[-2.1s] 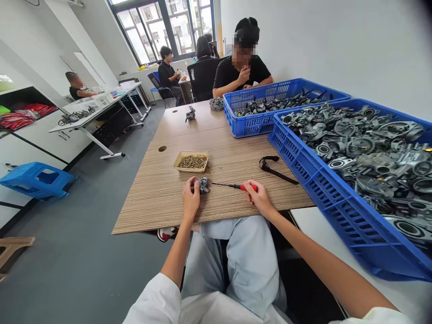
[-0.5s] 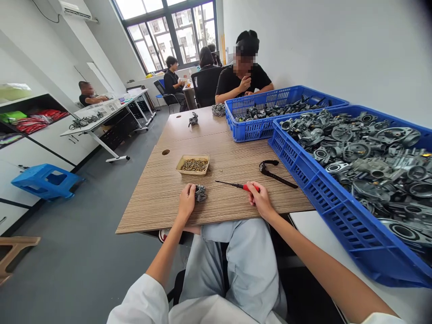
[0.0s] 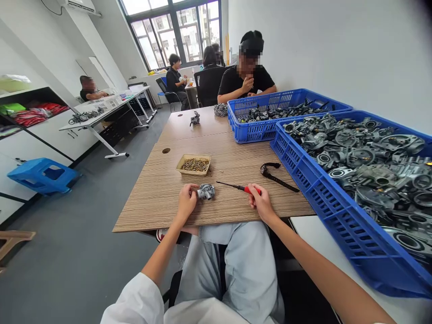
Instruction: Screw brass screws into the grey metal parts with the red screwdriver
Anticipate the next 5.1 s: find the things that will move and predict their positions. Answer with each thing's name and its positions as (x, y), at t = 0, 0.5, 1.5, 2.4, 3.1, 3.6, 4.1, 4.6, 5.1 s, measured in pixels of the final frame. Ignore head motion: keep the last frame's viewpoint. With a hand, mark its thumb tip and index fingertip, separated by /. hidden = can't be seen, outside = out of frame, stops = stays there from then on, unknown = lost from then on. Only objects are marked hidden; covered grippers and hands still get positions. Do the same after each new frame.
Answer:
red screwdriver: (244, 189) (245, 188) (245, 188) (244, 189) (244, 189) (244, 190) (236, 197) (234, 198) (232, 198)
small brass screw: hidden hidden hidden (212, 179) (213, 184) (213, 183) (210, 187) (207, 188) (207, 189)
left hand: (193, 190)/(198, 187) (192, 163)/(195, 163) (194, 158)/(195, 159) (207, 185)/(210, 188) (211, 193)/(209, 187) (208, 189)/(206, 185) (205, 189)/(203, 180) (203, 189)/(196, 177) (202, 189)/(198, 178)
right hand: (249, 184)/(250, 192) (248, 184)/(250, 192) (248, 184)/(250, 193) (248, 184)/(250, 194) (248, 185)/(250, 193) (248, 185)/(250, 194) (238, 200)/(239, 196) (238, 203)/(238, 198) (237, 204)/(236, 199)

